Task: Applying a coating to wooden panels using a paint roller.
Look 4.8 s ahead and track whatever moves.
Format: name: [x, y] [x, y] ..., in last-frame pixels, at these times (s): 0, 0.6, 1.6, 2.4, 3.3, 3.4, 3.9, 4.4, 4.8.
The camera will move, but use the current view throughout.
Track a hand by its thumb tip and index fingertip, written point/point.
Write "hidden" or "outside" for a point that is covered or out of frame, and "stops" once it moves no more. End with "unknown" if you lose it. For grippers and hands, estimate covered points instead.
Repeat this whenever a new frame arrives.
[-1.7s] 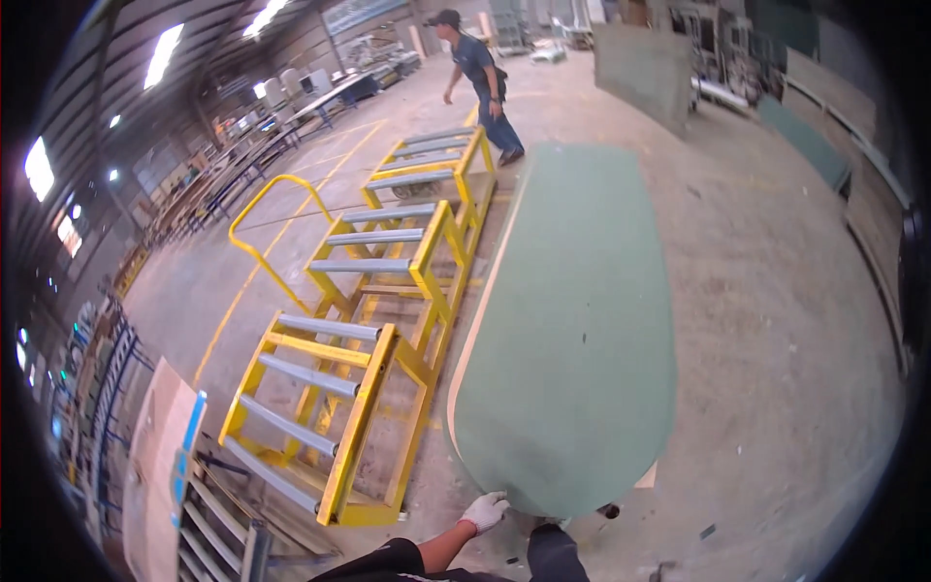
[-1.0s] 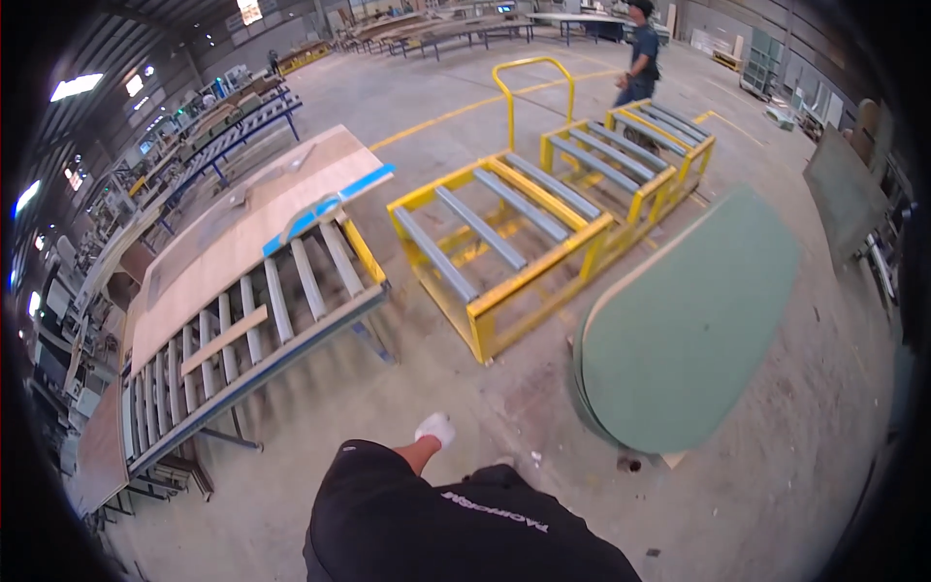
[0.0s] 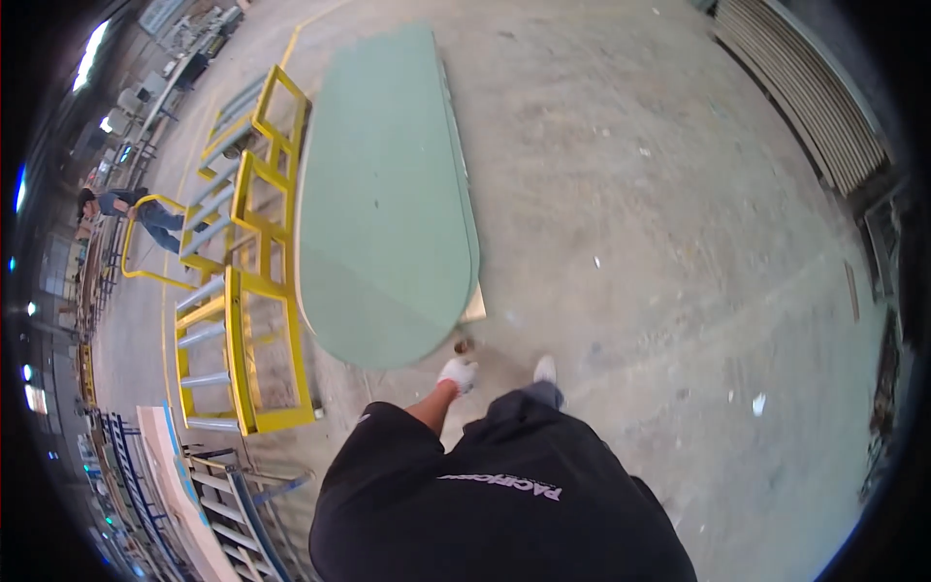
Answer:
left hand: [475, 364]/[476, 366] [511, 148]/[505, 161] [452, 26]/[452, 32] outside outside outside outside outside outside
right hand: [675, 494]/[669, 495] [685, 232]/[681, 241] [575, 59]/[577, 59] outside outside outside outside outside outside

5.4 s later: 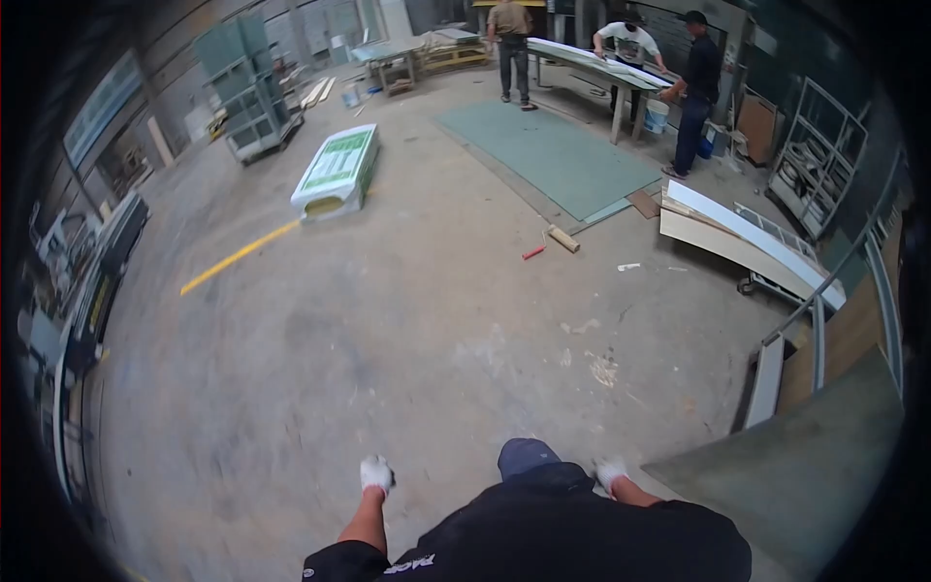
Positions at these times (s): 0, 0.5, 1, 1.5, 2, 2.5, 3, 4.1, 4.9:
left hand: [387, 464]/[390, 466] [379, 340]/[380, 345] [379, 186]/[380, 194] [371, 180]/[369, 186] [371, 111]/[369, 117] [362, 119]/[362, 123] [356, 94]/[356, 99] [319, 97]/[318, 100] [338, 85]/[342, 84]
right hand: [593, 468]/[595, 470] [534, 272]/[537, 277] [487, 202]/[494, 211] [461, 134]/[461, 136] [431, 112]/[433, 116] [426, 91]/[427, 93] [404, 92]/[407, 94] [358, 83]/[360, 85] [350, 79]/[352, 80]

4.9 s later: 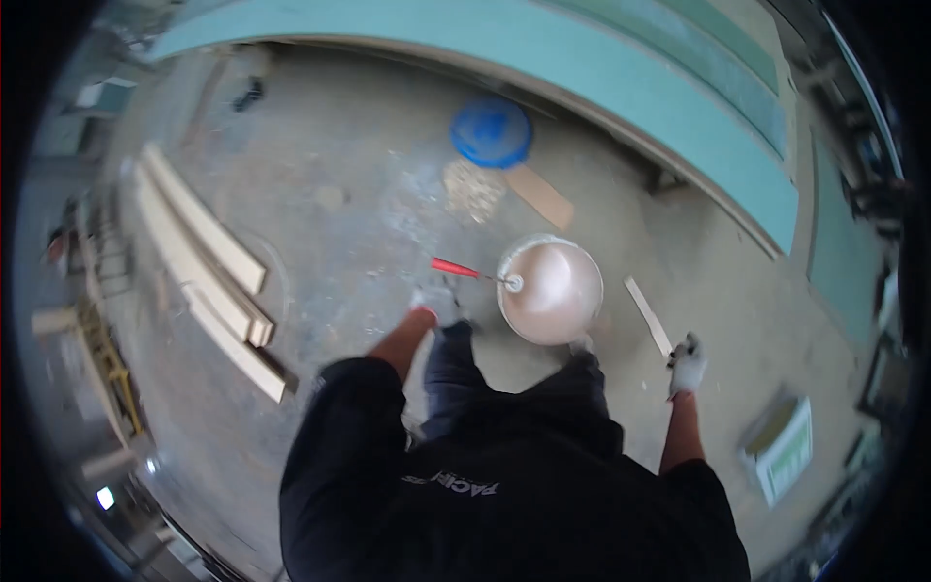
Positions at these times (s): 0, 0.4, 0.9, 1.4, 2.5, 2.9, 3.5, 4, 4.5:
paint roller with red handle: [498, 279] [513, 287] [574, 361] [676, 4] [716, 45] [750, 62] [768, 95] [773, 117] [719, 66]
left hand: [457, 310]/[452, 277] [466, 275]/[477, 260] [507, 335]/[516, 319] [552, 8]/[564, 1] [669, 5]/[674, 1] [715, 23]/[715, 15] [742, 47]/[747, 43] [744, 71]/[746, 62] [670, 18]/[683, 15]
right hand: [683, 341]/[686, 334] [508, 531]/[521, 533] [492, 462]/[493, 460] [506, 379]/[504, 378] [520, 313]/[514, 310] [534, 300]/[512, 300] [507, 305]/[502, 302] [532, 308]/[525, 304] [522, 298]/[513, 296]

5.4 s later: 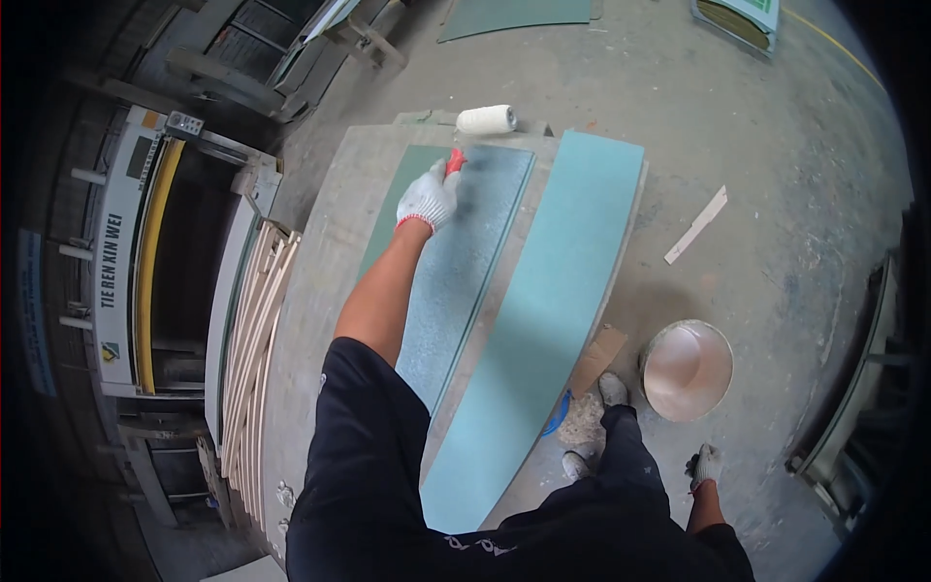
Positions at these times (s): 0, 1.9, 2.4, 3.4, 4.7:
paint roller with red handle: [477, 127] [360, 562] [384, 426] [385, 484] [414, 262]
left hand: [457, 180]/[445, 171] outside/[336, 573] [368, 460]/[359, 437] [366, 518]/[354, 499] [395, 311]/[389, 295]
right hand: [707, 442]/[703, 446] [625, 472]/[628, 471] [647, 504]/[648, 505] [622, 513]/[623, 512] [645, 472]/[644, 475]

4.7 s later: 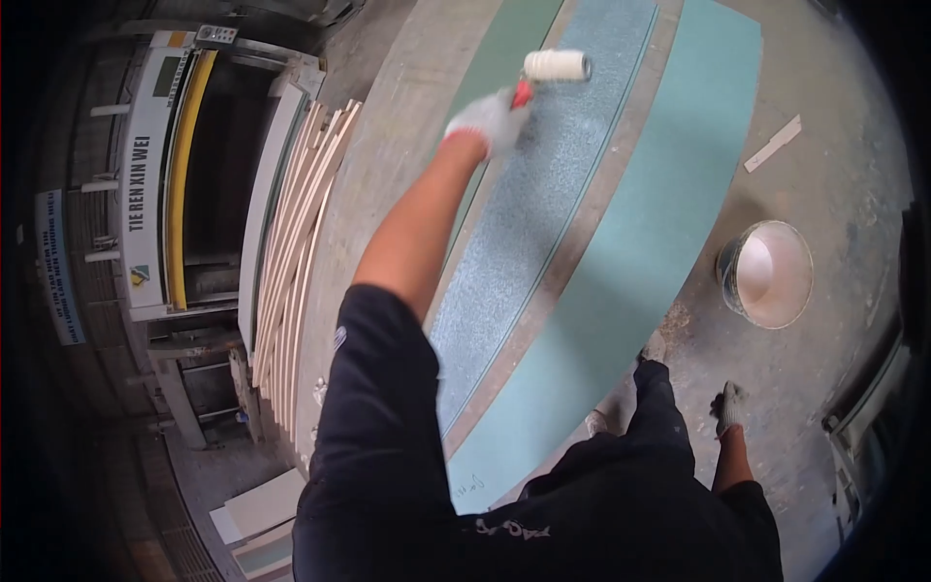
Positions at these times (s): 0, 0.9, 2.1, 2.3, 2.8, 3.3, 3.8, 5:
paint roller with red handle: [547, 70] [568, 27] [383, 507] [397, 460] [408, 465] [422, 432] [412, 393] [384, 444]
left hand: [521, 121]/[507, 110] [549, 67]/[534, 59] [372, 531]/[363, 517] [390, 488]/[380, 472] [394, 490]/[386, 471] [407, 457]/[397, 436] [388, 429]/[381, 404] [366, 462]/[362, 446]
right hand: [730, 379]/[726, 383] [738, 397]/[733, 400] [624, 493]/[627, 493] [612, 501]/[614, 499] [607, 501]/[610, 499] [594, 516]/[595, 514] [605, 501]/[606, 499] [579, 509]/[580, 509]

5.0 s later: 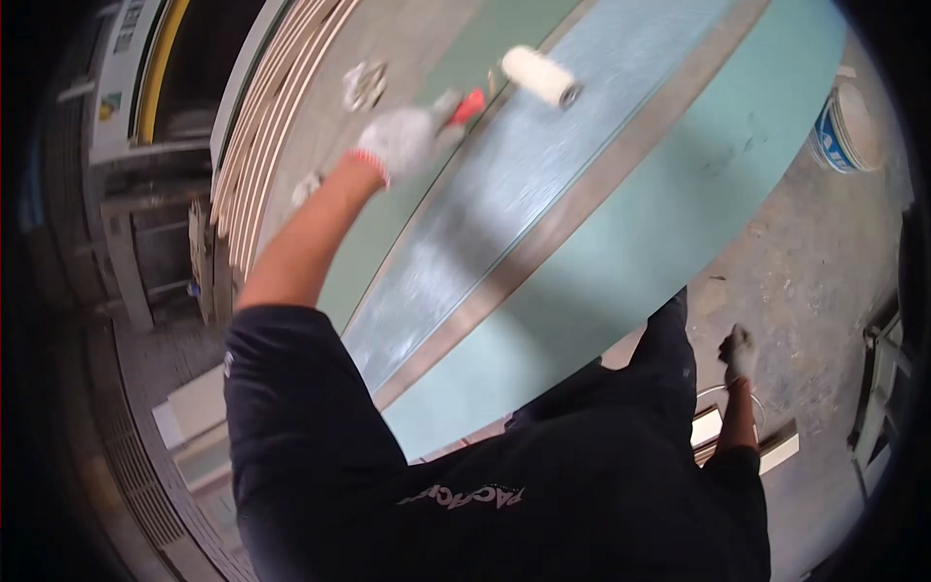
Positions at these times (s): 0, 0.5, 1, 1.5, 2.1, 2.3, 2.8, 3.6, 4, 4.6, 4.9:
paint roller with red handle: [528, 80] [355, 369] [489, 138] [350, 372] [407, 310] [348, 397] [374, 349] [367, 372] [311, 434] [392, 340] [362, 381]
left hand: [458, 133]/[453, 105] [331, 409]/[323, 386] [455, 190]/[445, 168] [332, 416]/[323, 393] [384, 345]/[376, 320] [326, 422]/[321, 405] [348, 385]/[341, 366] [344, 396]/[337, 375] [301, 459]/[295, 446] [372, 352]/[368, 331] [338, 403]/[333, 384]
right hand: [736, 325]/[730, 330] [668, 376]/[666, 377] [676, 365]/[674, 365] [663, 370]/[659, 371] [618, 420]/[616, 419] [585, 429]/[584, 430] [586, 443]/[587, 439] [565, 445]/[566, 445] [528, 451]/[530, 449] [542, 479]/[540, 478] [539, 456]/[538, 457]

